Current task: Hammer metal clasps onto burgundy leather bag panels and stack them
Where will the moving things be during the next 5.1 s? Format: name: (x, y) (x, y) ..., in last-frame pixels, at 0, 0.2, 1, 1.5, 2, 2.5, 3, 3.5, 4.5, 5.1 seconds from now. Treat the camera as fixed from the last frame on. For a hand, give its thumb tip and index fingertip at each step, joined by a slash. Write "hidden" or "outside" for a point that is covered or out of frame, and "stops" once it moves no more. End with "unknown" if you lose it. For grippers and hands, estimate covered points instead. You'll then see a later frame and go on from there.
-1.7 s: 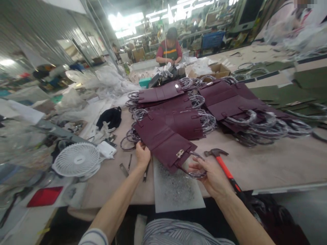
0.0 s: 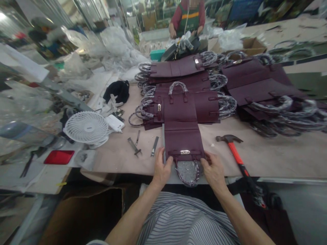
two-pronged metal punch: (134, 146) (134, 146) (134, 146) (134, 145) (142, 144) (154, 150) (155, 152) (155, 161) (159, 158) (159, 155)
left hand: (169, 156)/(164, 147) (166, 147)/(165, 144) (151, 146)/(152, 145) (138, 147)/(134, 149) (145, 147)/(143, 145) (160, 153)/(157, 153) (160, 155)/(156, 153) (161, 161)/(159, 159) (166, 158)/(166, 156) (166, 156)/(165, 155)
right hand: (202, 158)/(202, 151) (202, 157)/(201, 148) (193, 158)/(195, 147) (185, 163)/(183, 151) stops

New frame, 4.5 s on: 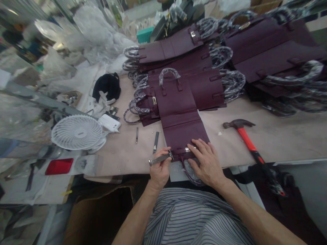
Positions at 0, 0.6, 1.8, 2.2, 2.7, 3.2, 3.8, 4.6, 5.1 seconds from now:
two-pronged metal punch: (161, 159) (160, 155) (163, 155) (165, 153) (165, 157) (162, 154) (166, 152) (163, 151) (163, 150)

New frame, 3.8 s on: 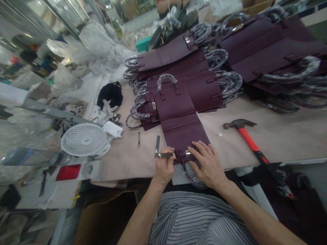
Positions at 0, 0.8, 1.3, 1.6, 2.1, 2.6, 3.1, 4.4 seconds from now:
red-handled claw hammer: (256, 150) (256, 150) (256, 150) (256, 150) (256, 150) (254, 149) (250, 155) (210, 163)
two-pronged metal punch: (165, 155) (163, 154) (162, 153) (165, 155) (165, 156) (168, 156) (171, 155) (175, 152)
left hand: (173, 154)/(174, 154) (171, 155)/(172, 154) (171, 154)/(171, 154) (173, 155)/(174, 155) (173, 156)/(175, 155) (174, 156)/(176, 155) (175, 156)/(176, 155) (177, 156)/(180, 154)
right hand: (192, 160)/(188, 148) (191, 160)/(188, 148) (191, 160)/(188, 148) (191, 160)/(188, 148) (217, 150)/(216, 139) (251, 148)/(255, 144) (239, 145)/(243, 149) (211, 171)/(224, 169)

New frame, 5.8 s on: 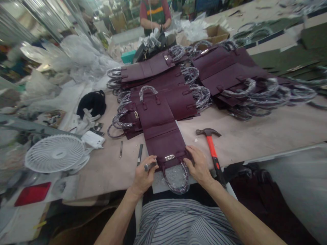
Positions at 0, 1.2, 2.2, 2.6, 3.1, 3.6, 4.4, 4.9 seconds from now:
two-pronged metal punch: (151, 165) (170, 159) (172, 159) (173, 161) (173, 160) (175, 167) stops
left hand: (155, 164)/(156, 162) (179, 158)/(179, 154) (180, 158)/(180, 155) (180, 158)/(181, 157) (180, 157)/(182, 157) (179, 160)/(182, 158) (178, 160)/(183, 160) (178, 159)/(181, 157)
right hand: (186, 158)/(186, 147) (185, 161)/(186, 150) (185, 161)/(186, 150) (186, 161)/(186, 150) (186, 161)/(186, 150) (184, 150)/(187, 150) (180, 149)/(183, 148) (181, 148)/(185, 147)

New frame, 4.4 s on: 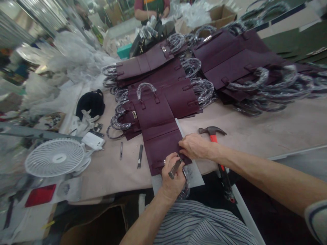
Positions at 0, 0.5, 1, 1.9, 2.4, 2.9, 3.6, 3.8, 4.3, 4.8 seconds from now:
red-handled claw hammer: (219, 158) (219, 158) (219, 158) (223, 161) (259, 178) (241, 162) (229, 152) (224, 148) (224, 151) (224, 151)
two-pronged metal punch: (175, 168) (174, 167) (174, 166) (182, 156) (182, 155) (183, 155) (187, 155) (185, 154) (137, 144) (120, 160)
left hand: (179, 162)/(184, 163) (179, 161)/(182, 160) (178, 161)/(182, 160) (183, 158)/(186, 157) (182, 158)/(185, 158) (182, 158)/(185, 158) (183, 158)/(186, 160) (183, 158)/(187, 158) (146, 146)/(148, 145) (124, 162)/(125, 159)
right hand: (181, 150)/(185, 148) (182, 149)/(187, 147) (181, 149)/(187, 147) (215, 153)/(216, 153) (240, 176)/(241, 180) unknown

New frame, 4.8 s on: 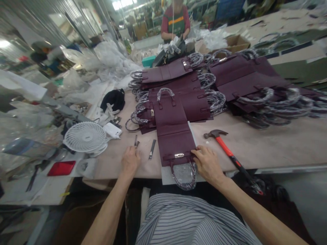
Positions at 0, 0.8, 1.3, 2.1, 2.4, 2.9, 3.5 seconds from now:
flat metal chisel: (152, 149) (152, 149) (152, 149) (152, 149) (152, 149) (151, 148) (164, 149)
left hand: (139, 151)/(139, 150) (166, 160)/(171, 162) (163, 165)/(171, 164) (154, 154)/(158, 152) (152, 150)/(149, 149) (153, 149)/(151, 151) (168, 151)/(166, 149)
right hand: (195, 157)/(190, 151) (190, 158)/(189, 159) (200, 162)/(188, 161) (198, 160)/(186, 154) (197, 160)/(186, 152) (185, 155)/(182, 150) (186, 154)/(183, 150)

